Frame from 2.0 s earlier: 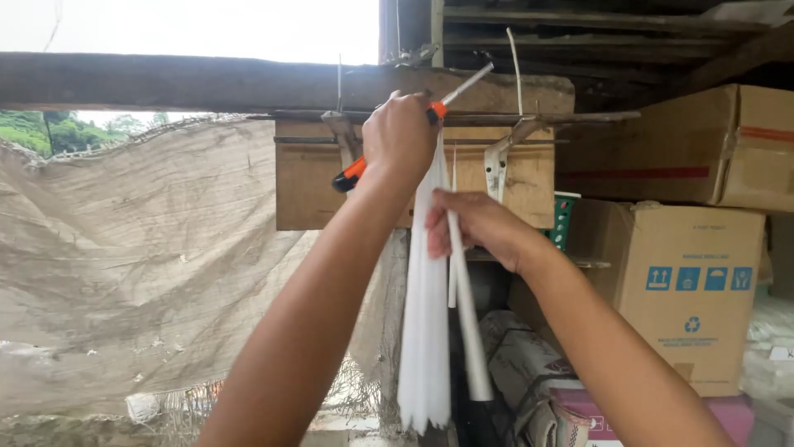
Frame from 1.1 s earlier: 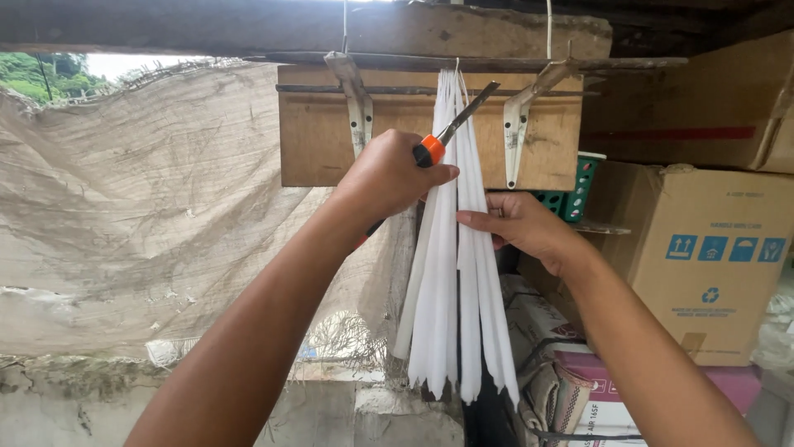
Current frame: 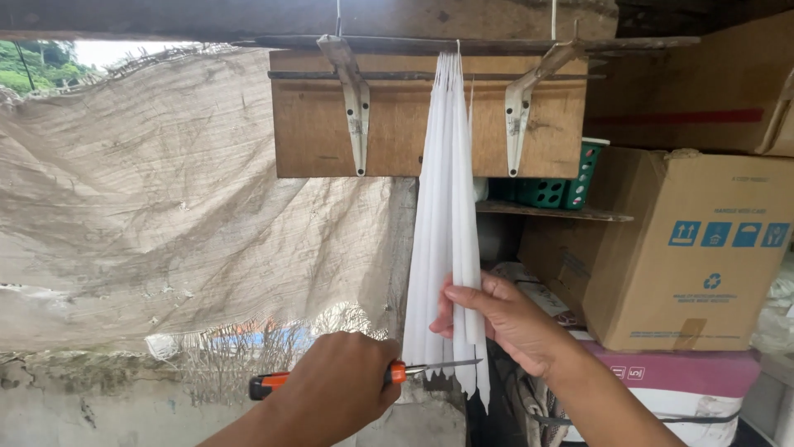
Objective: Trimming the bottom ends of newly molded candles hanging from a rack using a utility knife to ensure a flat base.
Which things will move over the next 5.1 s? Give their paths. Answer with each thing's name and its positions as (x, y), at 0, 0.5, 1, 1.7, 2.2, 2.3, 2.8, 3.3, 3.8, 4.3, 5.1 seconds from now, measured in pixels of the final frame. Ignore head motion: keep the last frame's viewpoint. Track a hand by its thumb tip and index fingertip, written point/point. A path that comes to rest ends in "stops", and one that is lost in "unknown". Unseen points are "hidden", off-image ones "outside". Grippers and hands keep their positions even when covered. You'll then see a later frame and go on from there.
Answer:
orange and black utility knife: (366, 374) (372, 361) (371, 357) (391, 349) (380, 322) (388, 311) (365, 363) (373, 395) (431, 251) (425, 248) (407, 275)
bunch of white candles on a stick: (444, 236) (447, 238) (444, 239) (453, 225) (438, 220) (435, 219) (435, 224) (446, 223) (442, 216) (444, 210) (448, 225)
left hand: (393, 378)/(377, 376) (405, 373)/(383, 356) (398, 364)/(378, 354) (393, 356)/(392, 366) (397, 326)/(373, 341) (407, 313)/(383, 329) (397, 373)/(358, 379) (396, 399)/(390, 394) (455, 268)/(424, 274) (441, 258)/(414, 265) (433, 304)/(411, 280)
right hand: (449, 288)/(443, 296) (444, 295)/(435, 318) (459, 359)/(435, 365) unknown

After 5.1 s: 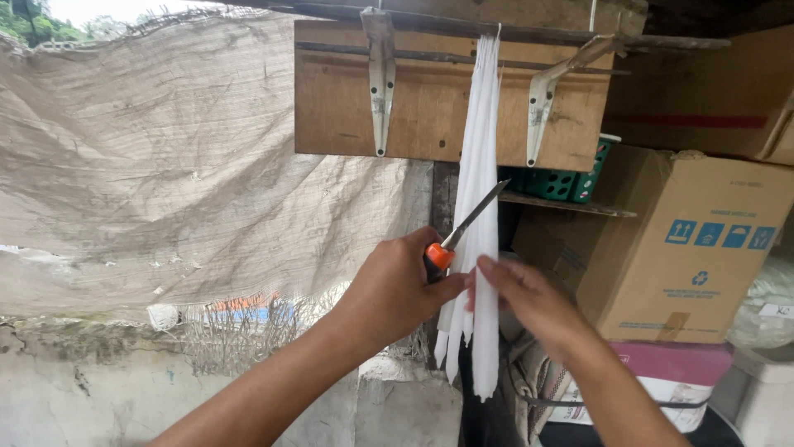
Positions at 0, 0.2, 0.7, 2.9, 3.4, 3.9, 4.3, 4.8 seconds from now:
orange and black utility knife: (438, 256) (449, 263) (434, 302) (452, 256) (447, 241) (457, 245) (411, 230) (415, 292)
bunch of white candles on a stick: (476, 211) (482, 202) (472, 203) (477, 197) (472, 188) (471, 189) (455, 220) (474, 208)
left hand: (464, 283)/(440, 260) (470, 285)/(448, 262) (467, 317)/(429, 325) (475, 268)/(457, 257) (474, 248)/(443, 240) (469, 243)/(453, 241) (432, 246)/(412, 239) (448, 302)/(414, 315)
right hand: (479, 265)/(464, 275) (499, 227)/(480, 245) (482, 234)/(457, 241) unknown

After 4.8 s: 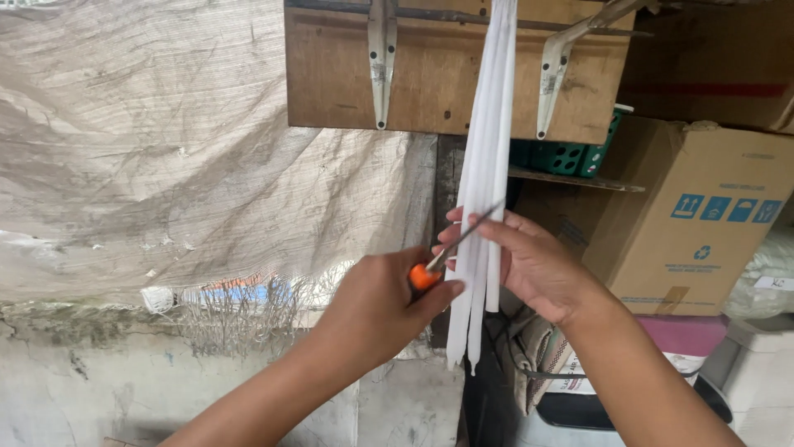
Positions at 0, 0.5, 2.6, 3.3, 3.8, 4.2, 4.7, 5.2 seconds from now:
orange and black utility knife: (423, 277) (388, 339) (455, 243) (451, 232) (412, 236) (397, 246) (437, 296) (377, 326)
bunch of white candles on a stick: (484, 186) (478, 185) (480, 165) (468, 162) (467, 166) (448, 179) (480, 184) (475, 189)
left hand: (458, 287)/(423, 300) (410, 344)/(393, 348) (500, 242)/(459, 238) (458, 235)/(440, 238) (423, 244)/(411, 238) (416, 258)/(400, 242) (465, 308)/(443, 290) (372, 323)/(387, 330)
right hand: (477, 221)/(451, 216) (477, 235)/(462, 240) (460, 417)/(451, 416) (474, 283)/(475, 296) (432, 307)/(421, 323) (408, 298)/(404, 284) (478, 203)/(442, 228) (461, 242)/(452, 254)

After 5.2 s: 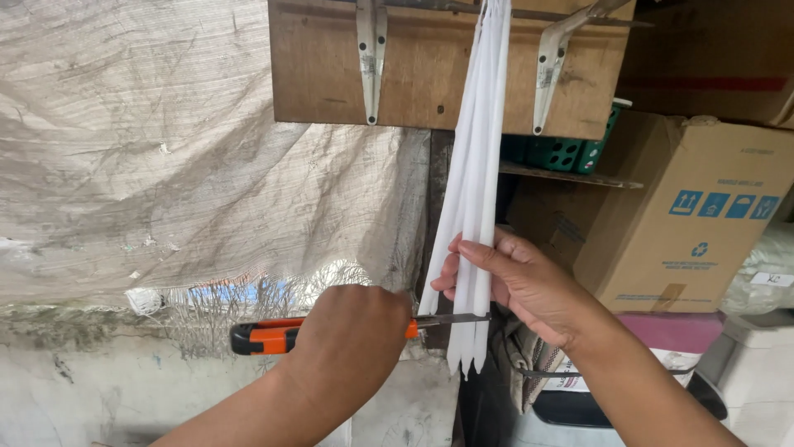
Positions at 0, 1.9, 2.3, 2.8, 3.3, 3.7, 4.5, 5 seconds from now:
orange and black utility knife: (372, 329) (444, 226) (451, 214) (392, 219) (412, 258) (367, 332) (368, 323) (401, 319)
bunch of white candles on a stick: (474, 186) (481, 159) (473, 146) (456, 174) (462, 182) (474, 174) (472, 172) (477, 155)
left hand: (367, 326)/(383, 334) (477, 235)/(439, 221) (469, 215)/(444, 216) (410, 235)/(396, 214) (439, 278)/(418, 249) (398, 333)/(378, 336) (369, 318)/(382, 322) (398, 320)/(398, 335)

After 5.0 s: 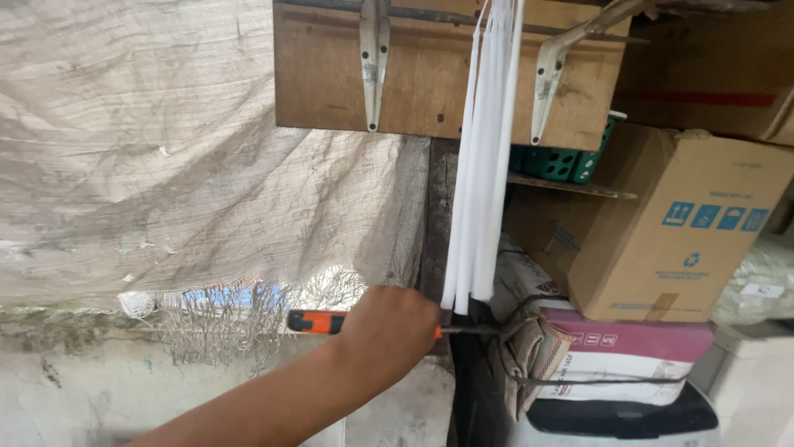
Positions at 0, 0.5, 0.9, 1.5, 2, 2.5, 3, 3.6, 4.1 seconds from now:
orange and black utility knife: (399, 328) (276, 374) (363, 329) outside outside outside hidden hidden hidden
bunch of white candles on a stick: (481, 168) (481, 168) (481, 168) (464, 178) (497, 139) outside hidden hidden hidden
single white guide candle on a stick: (499, 168) hidden hidden hidden (459, 112) (465, 169) hidden hidden hidden
left hand: (396, 329)/(396, 344) (310, 380)/(292, 386) (404, 347)/(401, 346) outside outside outside/(485, 10) unknown

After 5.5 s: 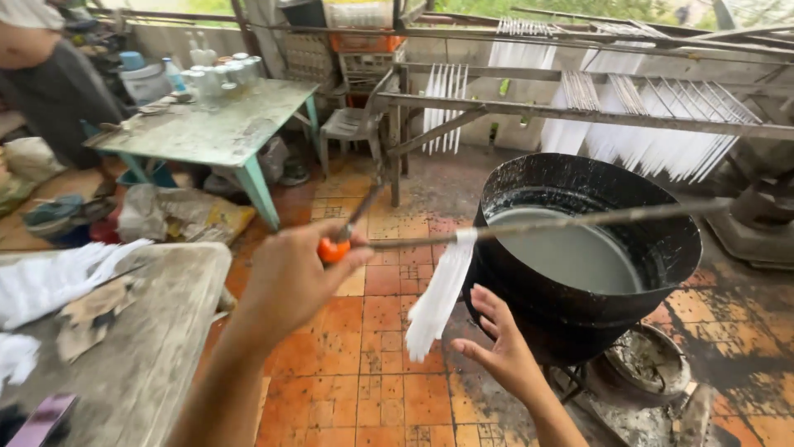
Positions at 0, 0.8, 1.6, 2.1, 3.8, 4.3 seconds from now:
orange and black utility knife: (333, 248) (361, 112) (415, 42) (440, 5) hidden hidden
bunch of white candles on a stick: (440, 296) (413, 143) (435, 50) (451, 11) (490, 3) (501, 17)
left hand: (365, 259)/(365, 253) (375, 110)/(374, 115) (421, 43)/(420, 43) (445, 6)/(444, 5) unknown
right hand: (456, 347)/(472, 291) (406, 175)/(409, 178) (483, 69)/(487, 61) (461, 14)/(467, 0) (505, 2)/(506, 2) (498, 27)/(499, 26)

